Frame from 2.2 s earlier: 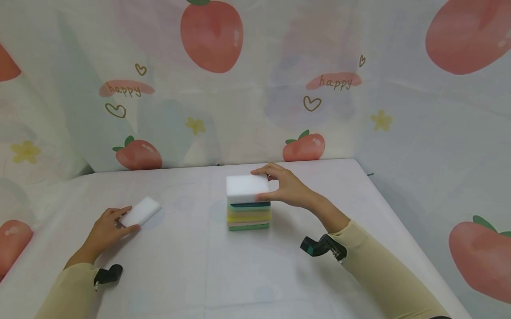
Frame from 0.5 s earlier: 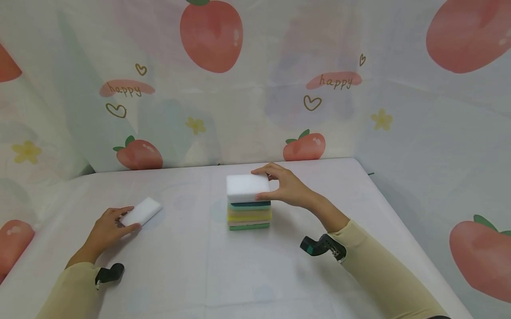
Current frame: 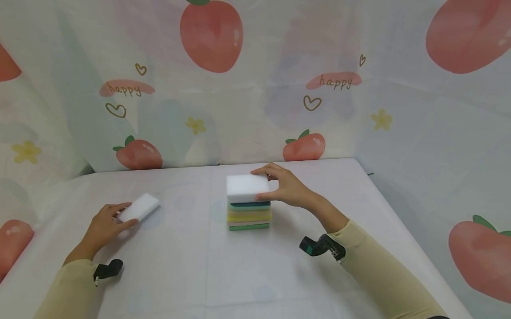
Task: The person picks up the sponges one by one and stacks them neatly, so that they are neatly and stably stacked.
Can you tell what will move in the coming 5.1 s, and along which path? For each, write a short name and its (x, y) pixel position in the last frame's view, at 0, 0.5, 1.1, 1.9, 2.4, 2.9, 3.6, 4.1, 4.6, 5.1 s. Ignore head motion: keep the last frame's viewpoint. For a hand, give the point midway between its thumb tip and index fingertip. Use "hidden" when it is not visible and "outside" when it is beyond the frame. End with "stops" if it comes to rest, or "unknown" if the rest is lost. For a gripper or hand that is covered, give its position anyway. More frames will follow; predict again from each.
white rectangular sponge: (139, 209) (141, 205) (149, 199) (161, 193) (170, 192) (176, 190) (182, 186) (192, 181) (205, 179) (217, 179)
left hand: (145, 213) (148, 209) (156, 202) (167, 198) (175, 196) (181, 195) (186, 190) (196, 186) (209, 183) (221, 182)

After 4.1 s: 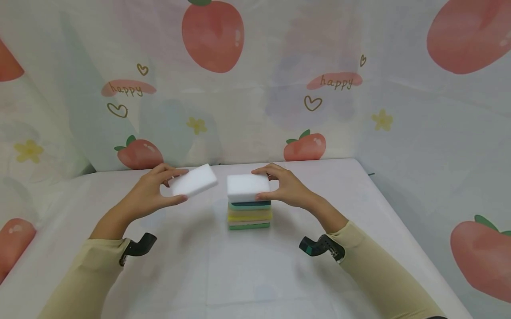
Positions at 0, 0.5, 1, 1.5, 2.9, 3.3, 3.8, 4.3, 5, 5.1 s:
white rectangular sponge: (193, 181) (206, 179) (218, 179) (227, 178) (245, 178) stops
left hand: (197, 185) (210, 182) (222, 182) (230, 181) (248, 180) stops

